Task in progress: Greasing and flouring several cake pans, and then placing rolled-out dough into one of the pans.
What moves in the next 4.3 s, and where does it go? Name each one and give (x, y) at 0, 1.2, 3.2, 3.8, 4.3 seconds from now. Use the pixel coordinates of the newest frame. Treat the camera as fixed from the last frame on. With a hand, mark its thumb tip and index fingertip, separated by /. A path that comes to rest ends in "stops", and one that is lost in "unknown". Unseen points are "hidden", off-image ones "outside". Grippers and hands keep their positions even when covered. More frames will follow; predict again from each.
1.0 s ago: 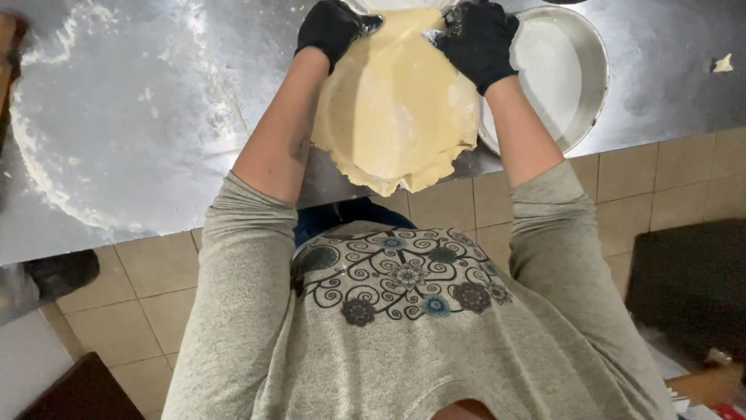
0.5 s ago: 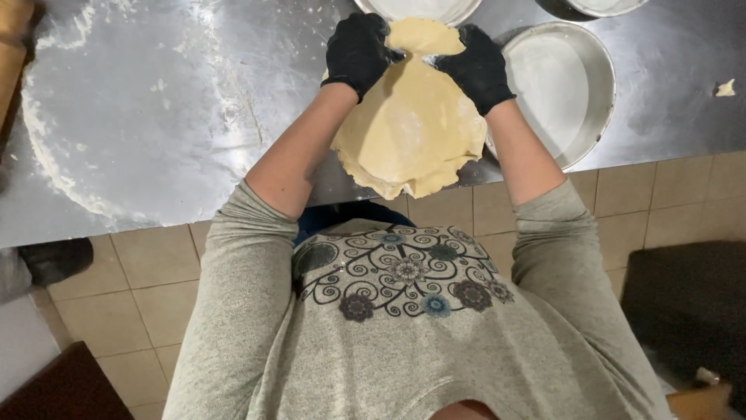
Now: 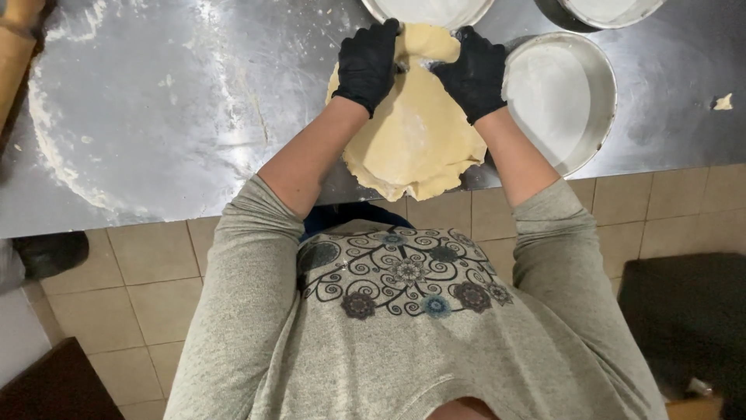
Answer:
rolled-out dough sheet lining a round cake pan: (409, 114) (374, 115) (374, 115) (372, 115) (374, 108)
left hand: (393, 60)/(395, 24) (403, 54)/(392, 28) (403, 63)/(394, 31) (417, 122)/(427, 105) (386, 200)/(395, 163)
right hand: (431, 63)/(450, 37) (434, 91)/(445, 68) (448, 92)/(451, 68) (447, 91)/(449, 78) (440, 145)/(437, 136)

